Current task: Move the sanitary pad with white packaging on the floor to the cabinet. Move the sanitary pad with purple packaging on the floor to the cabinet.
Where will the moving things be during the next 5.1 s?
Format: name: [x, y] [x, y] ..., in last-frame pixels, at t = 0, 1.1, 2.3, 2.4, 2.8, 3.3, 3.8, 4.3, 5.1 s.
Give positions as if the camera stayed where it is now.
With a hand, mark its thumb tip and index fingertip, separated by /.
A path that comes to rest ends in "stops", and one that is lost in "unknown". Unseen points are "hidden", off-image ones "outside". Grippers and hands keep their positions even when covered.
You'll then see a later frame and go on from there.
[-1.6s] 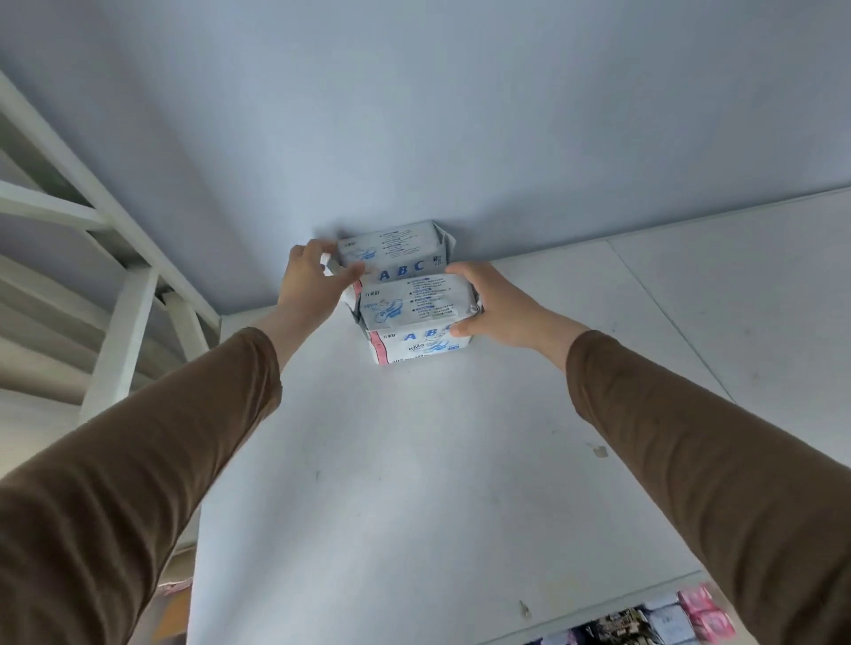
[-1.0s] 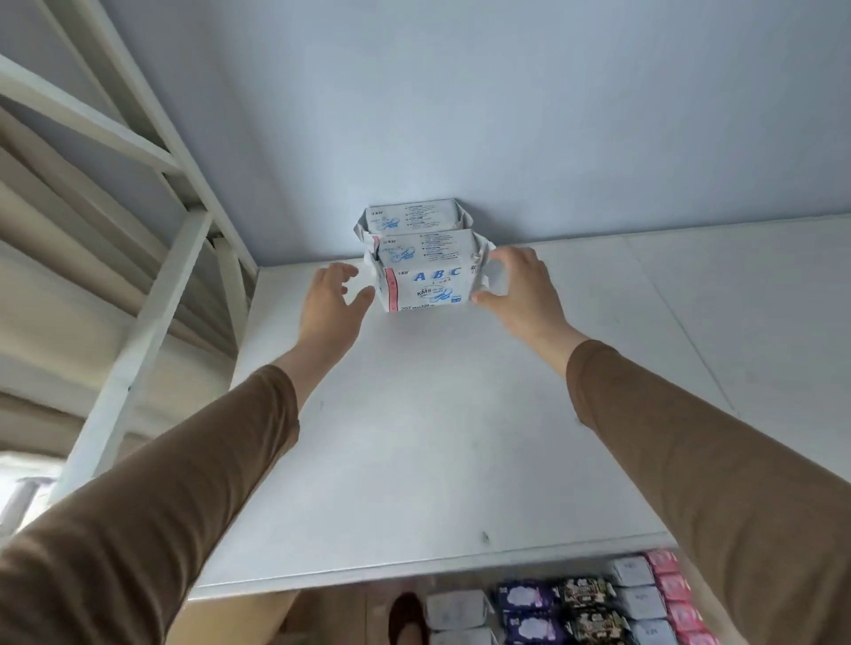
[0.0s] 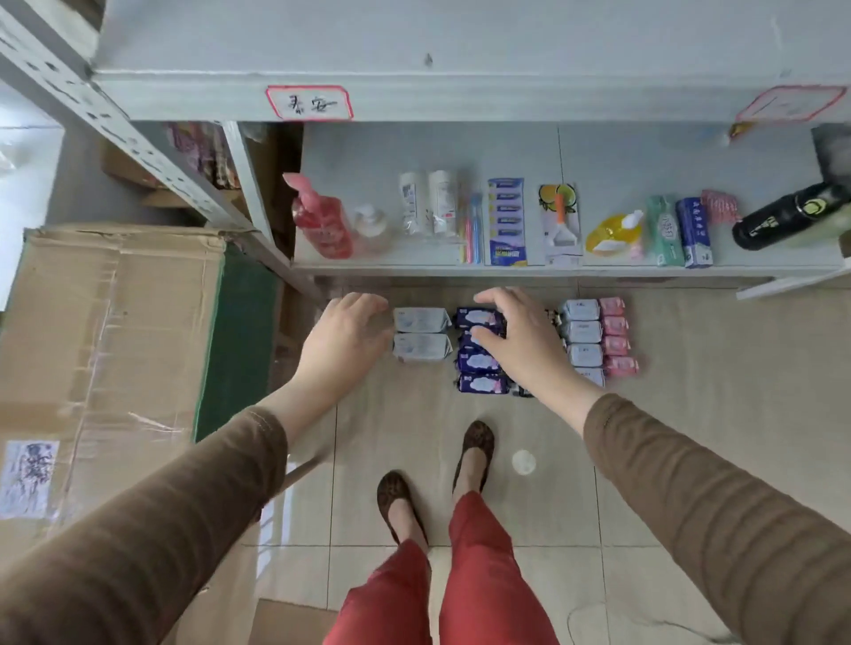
large white ABC sanitary pad pack: [422, 319] [422, 325] [374, 209] [379, 137] outside outside outside stops
large white ABC sanitary pad pack: [422, 347] [412, 358] [555, 281] [595, 225] outside outside outside outside outside
left hand: [389, 328]/[383, 303] [406, 340]/[405, 309] [346, 259]/[313, 171] [345, 200]/[306, 94] outside outside outside outside [478, 290]/[472, 257]
right hand: [477, 326]/[477, 302] [425, 375]/[432, 352] [591, 334]/[601, 217] [640, 282]/[650, 155] [669, 8]/outside outside outside outside [604, 283]/[610, 251]

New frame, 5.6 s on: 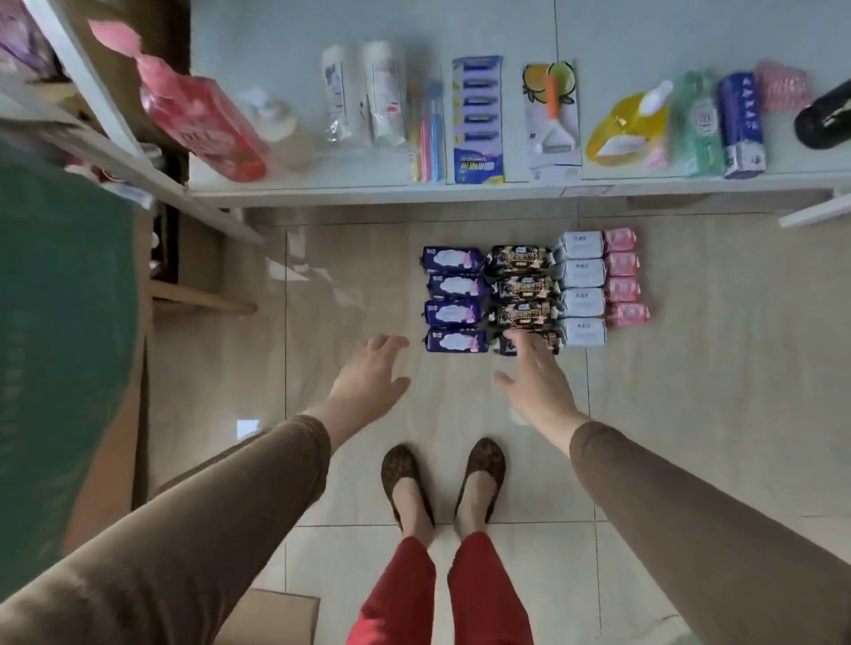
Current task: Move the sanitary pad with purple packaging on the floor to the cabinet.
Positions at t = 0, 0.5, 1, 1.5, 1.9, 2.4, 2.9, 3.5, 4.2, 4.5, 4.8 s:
purple sanitary pad pack: [455, 313] [455, 313] [450, 323] [402, 262] hidden hidden hidden outside outside stops
purple sanitary pad pack: [456, 340] [456, 340] [449, 362] [541, 308] hidden hidden hidden outside outside stops
left hand: [406, 377]/[405, 341] [437, 326]/[433, 299] [433, 334]/[428, 316] [375, 291]/[360, 246] unknown
right hand: [498, 372]/[506, 335] [474, 359]/[474, 332] [469, 374]/[472, 356] [561, 350]/[594, 293] unknown

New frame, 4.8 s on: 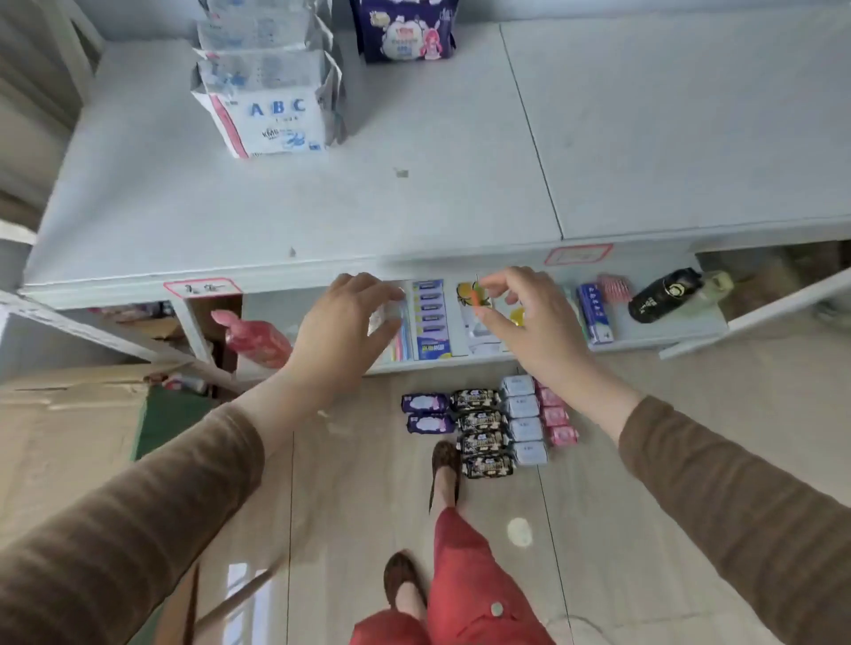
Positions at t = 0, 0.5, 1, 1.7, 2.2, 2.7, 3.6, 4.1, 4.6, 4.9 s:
purple sanitary pad pack: [425, 403] [425, 403] [425, 403] [414, 417] [408, 421] [471, 261] [415, 36] [420, 18] [409, 17] [409, 17]
purple sanitary pad pack: [429, 424] [429, 424] [429, 424] [417, 448] [490, 432] [611, 269] [476, 121] [417, 94] [417, 73] [425, 82]
left hand: [396, 315]/[401, 296] [400, 470]/[402, 458] [415, 427]/[410, 406] [402, 431]/[398, 414] [395, 445]/[386, 410] [447, 302]/[432, 247] [387, 63]/[379, 20] [395, 5]/[381, 21] [378, 27]/[370, 21] [439, 139]/[426, 120]
right hand: [481, 312]/[483, 289] [472, 465]/[473, 449] [448, 444]/[446, 423] [437, 452]/[435, 440] [508, 452]/[505, 416] [648, 292]/[646, 243] [504, 130]/[503, 88] [445, 94]/[446, 51] [445, 80]/[463, 31] [508, 147]/[515, 113]

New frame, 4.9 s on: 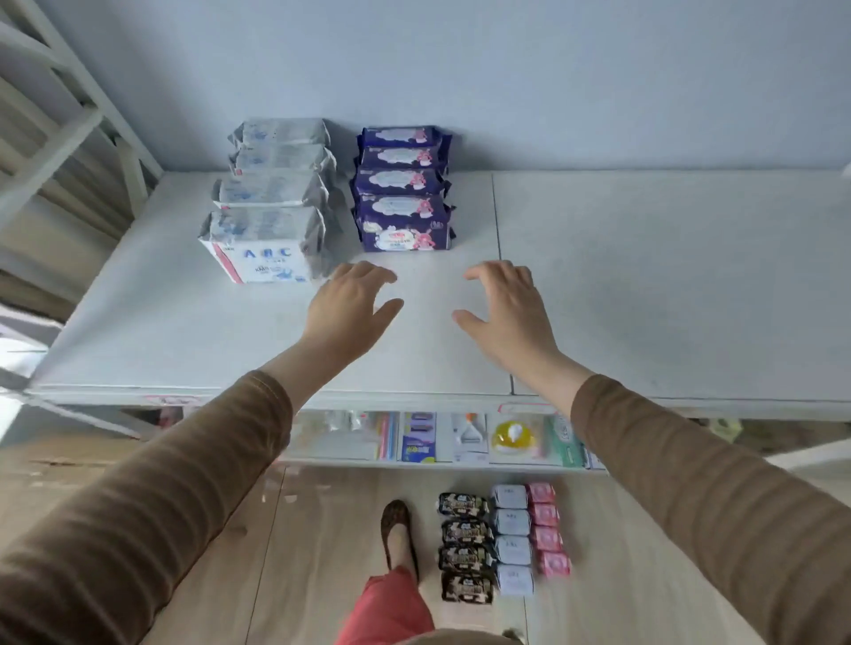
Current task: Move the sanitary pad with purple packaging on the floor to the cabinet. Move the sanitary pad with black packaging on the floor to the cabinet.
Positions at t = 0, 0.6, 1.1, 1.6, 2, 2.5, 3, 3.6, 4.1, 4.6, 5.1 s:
black sanitary pad pack: [467, 559] [467, 559] [467, 559] [467, 559] [468, 569] [429, 553] [426, 414] [531, 183] [503, 140] stops
black sanitary pad pack: [467, 586] [467, 586] [467, 586] [467, 586] [465, 610] [500, 604] [565, 485] [594, 253] [532, 192] [500, 173] [502, 169]
left hand: [396, 298]/[390, 278] [440, 585]/[439, 559] [440, 638]/[440, 609] [455, 579]/[453, 553] [452, 584]/[448, 564] [419, 578]/[408, 551] [402, 449]/[390, 405] [511, 198]/[492, 183] [481, 148]/[476, 130] [490, 121]/[476, 131] [479, 160]/[473, 158]
right hand: [459, 312]/[470, 281] [536, 583]/[537, 558] outside/[511, 611] [489, 616]/[482, 587] [485, 624]/[485, 607] [513, 638]/[521, 591] [591, 516]/[619, 459] [616, 266]/[637, 239] [550, 206]/[567, 187] [517, 184]/[531, 167] [537, 207]/[561, 187]

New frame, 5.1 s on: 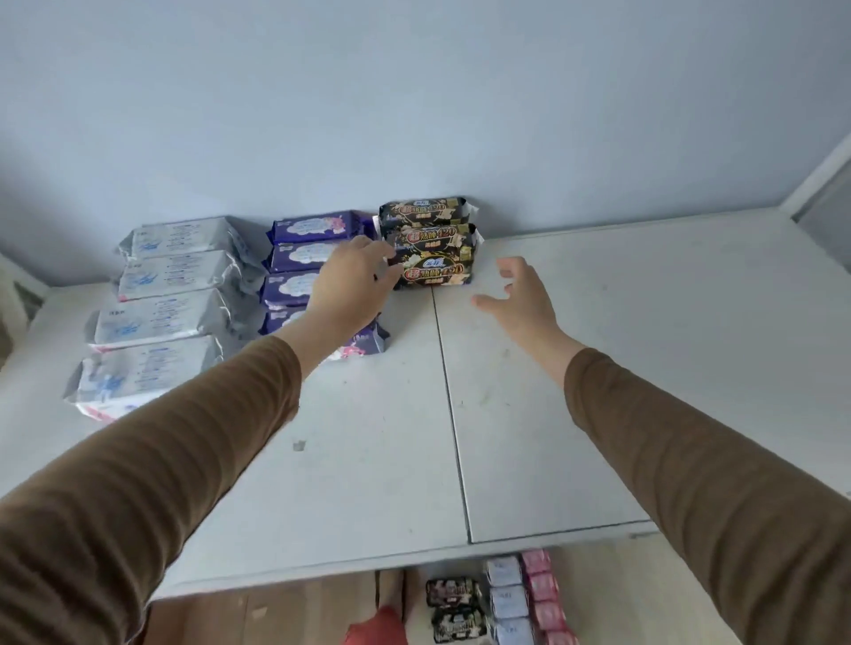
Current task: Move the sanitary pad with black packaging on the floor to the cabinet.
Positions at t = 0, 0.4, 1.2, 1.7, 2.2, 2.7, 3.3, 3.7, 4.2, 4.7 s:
black sanitary pad pack: [452, 590] [452, 590] [452, 590] [452, 590] [445, 617] outside [520, 481] [469, 309] [446, 276] [437, 275]
black sanitary pad pack: [459, 624] [459, 624] [459, 624] [459, 624] outside outside [662, 573] [551, 400] [476, 345] [445, 318]
left hand: [397, 263]/[392, 256] [444, 500]/[446, 470] outside [441, 623]/[440, 591] [430, 636]/[425, 610] outside [489, 511]/[466, 462] [447, 329]/[430, 292] [427, 291]/[414, 264] [385, 296]/[381, 273]
right hand: [473, 299]/[497, 270] [543, 508]/[543, 467] outside outside/[481, 622] outside outside [712, 598]/[714, 530] [585, 413]/[596, 373] [504, 355]/[513, 324] [472, 322]/[482, 299]

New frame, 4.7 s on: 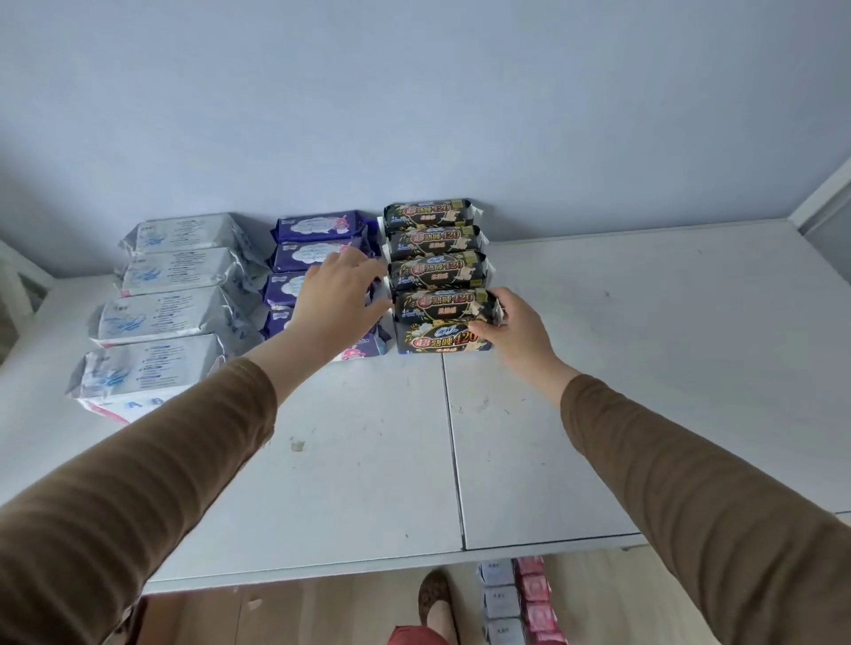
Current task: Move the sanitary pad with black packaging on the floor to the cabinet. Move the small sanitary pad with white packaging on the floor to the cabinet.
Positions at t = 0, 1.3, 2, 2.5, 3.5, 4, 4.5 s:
small white ABC sanitary pad pack: [505, 632] [505, 632] [505, 632] outside outside [622, 294] [538, 217]
small white ABC sanitary pad pack: outside outside outside outside outside [727, 352] [593, 282]
left hand: [385, 296]/[382, 273] outside outside/[495, 629] outside/[493, 644] outside/[596, 590] [587, 308]/[556, 263] [514, 235]/[504, 201]
right hand: [471, 324]/[482, 301] outside outside outside outside/[813, 576] [716, 374]/[718, 329] [595, 314]/[601, 279]

